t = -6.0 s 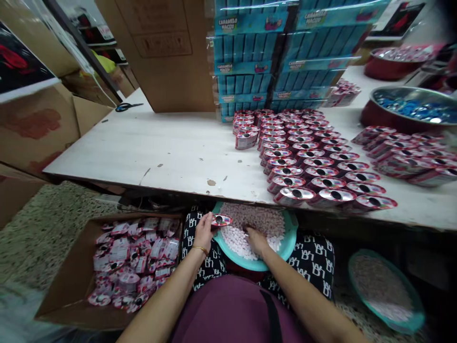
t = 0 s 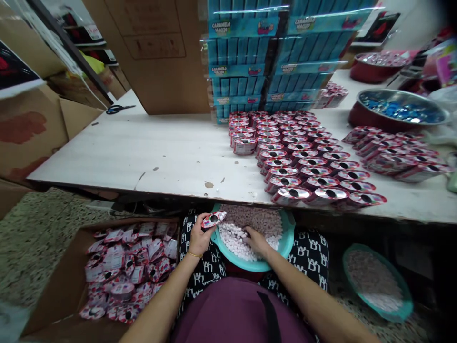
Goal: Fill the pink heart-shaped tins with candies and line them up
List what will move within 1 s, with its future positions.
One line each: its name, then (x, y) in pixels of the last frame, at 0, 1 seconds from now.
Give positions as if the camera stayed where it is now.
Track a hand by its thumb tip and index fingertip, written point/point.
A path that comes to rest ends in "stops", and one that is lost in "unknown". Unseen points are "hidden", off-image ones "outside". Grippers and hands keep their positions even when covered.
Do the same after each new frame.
pink heart-shaped tin: (214, 219) (232, 225)
narrow metal candy scoop: (238, 232) (259, 221)
left hand: (216, 225)/(212, 215) (226, 232)/(229, 220)
right hand: (246, 239)/(242, 232) (280, 229)/(271, 224)

